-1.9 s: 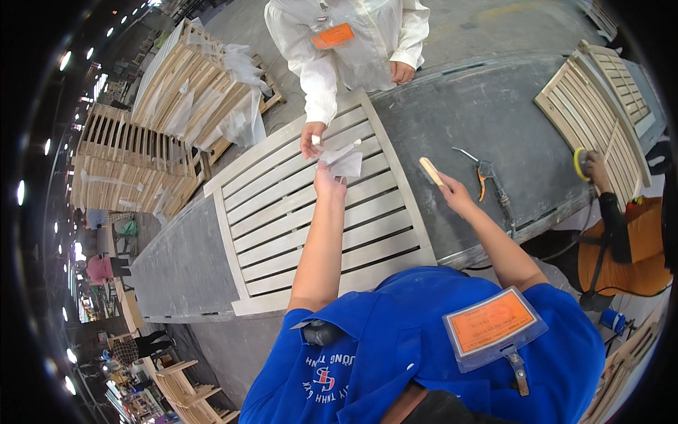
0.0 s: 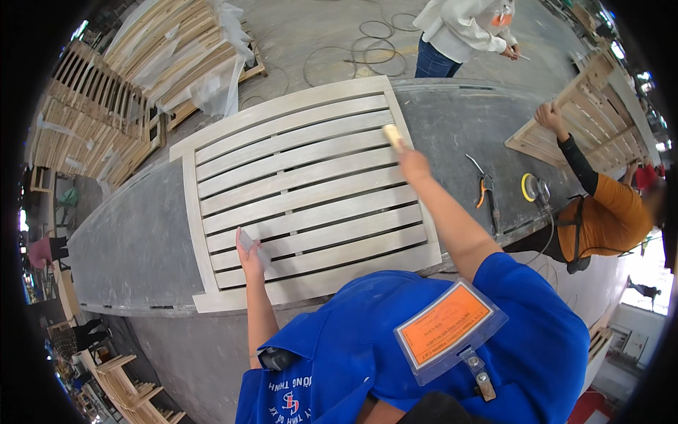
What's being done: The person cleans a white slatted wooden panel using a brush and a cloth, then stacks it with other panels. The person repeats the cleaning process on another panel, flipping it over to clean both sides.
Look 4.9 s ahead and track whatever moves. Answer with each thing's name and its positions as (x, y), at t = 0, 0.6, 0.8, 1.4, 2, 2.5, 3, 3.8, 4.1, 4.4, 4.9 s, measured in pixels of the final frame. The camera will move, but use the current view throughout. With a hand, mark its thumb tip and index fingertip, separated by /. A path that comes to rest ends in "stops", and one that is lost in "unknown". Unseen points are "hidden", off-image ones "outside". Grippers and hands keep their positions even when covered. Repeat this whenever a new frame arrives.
wooden hand brush: (395, 140) (313, 162) (346, 156) (277, 170) (232, 177) (312, 133) (210, 167) (207, 161) (201, 164) (297, 134) (237, 149)
folded white cloth: (254, 249) (258, 223) stops
left hand: (256, 246)/(242, 230) (262, 234)/(245, 214) (262, 234)/(245, 214) (264, 233)/(247, 214) (268, 232)/(248, 213) (270, 234)/(251, 214) (269, 233)/(250, 214) stops
right hand: (391, 158)/(390, 145) (332, 179)/(324, 162) (363, 170)/(351, 158) (303, 171)/(292, 166) (254, 176)/(240, 174) (327, 139)/(309, 134) (227, 168)/(219, 164) (221, 162)/(212, 157) (218, 166)/(211, 161) (314, 144)/(304, 132) (254, 156)/(249, 146)

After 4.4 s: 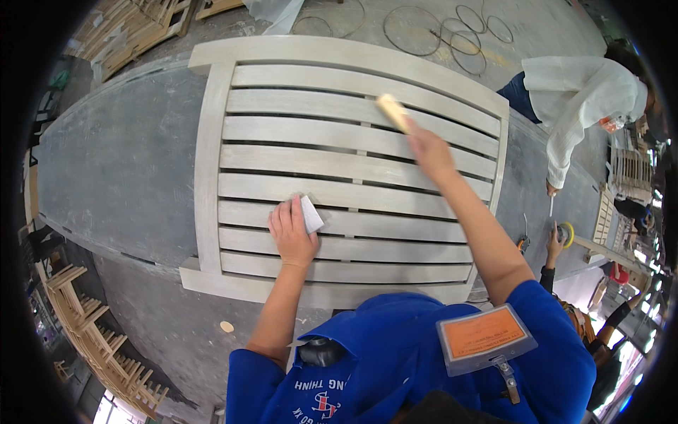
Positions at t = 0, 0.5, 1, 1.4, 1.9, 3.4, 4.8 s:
wooden hand brush: (396, 114) (306, 94) (454, 183) (332, 171) (320, 168) (517, 242) (497, 269)
folded white cloth: (309, 214) (309, 213) (307, 211) (303, 211) (307, 208) (354, 294) (359, 266)
air blow gun with orange trigger: (523, 243) (523, 243) (523, 243) (523, 243) hidden (504, 234) (483, 260)
left hand: (308, 226)/(295, 196) (306, 224)/(296, 195) (305, 223)/(294, 194) (302, 223)/(293, 193) (305, 221)/(294, 194) (359, 295)/(350, 283) (352, 274)/(355, 255)
right hand: (411, 139)/(406, 118) (328, 116)/(323, 98) (465, 198)/(454, 181) (369, 189)/(352, 176) (349, 182)/(330, 170) (505, 252)/(509, 249) (482, 291)/(491, 278)

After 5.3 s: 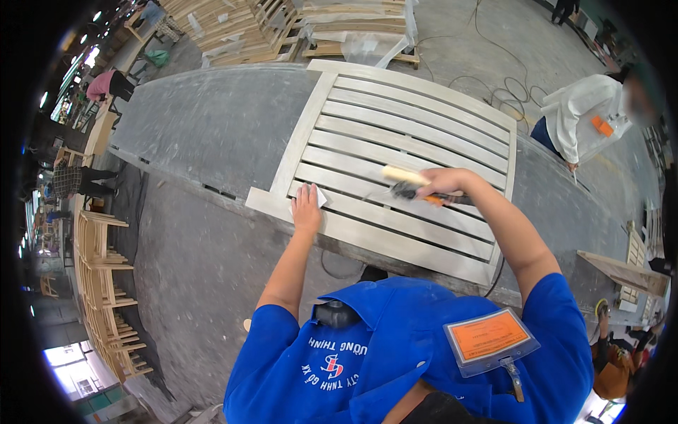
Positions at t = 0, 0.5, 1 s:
wooden hand brush: (407, 177) (356, 78) (438, 100)
air blow gun with orange trigger: (413, 192) (353, 88) (435, 107)
right hand: (421, 186)/(423, 183) (350, 96)/(357, 98) (437, 108)/(441, 117)

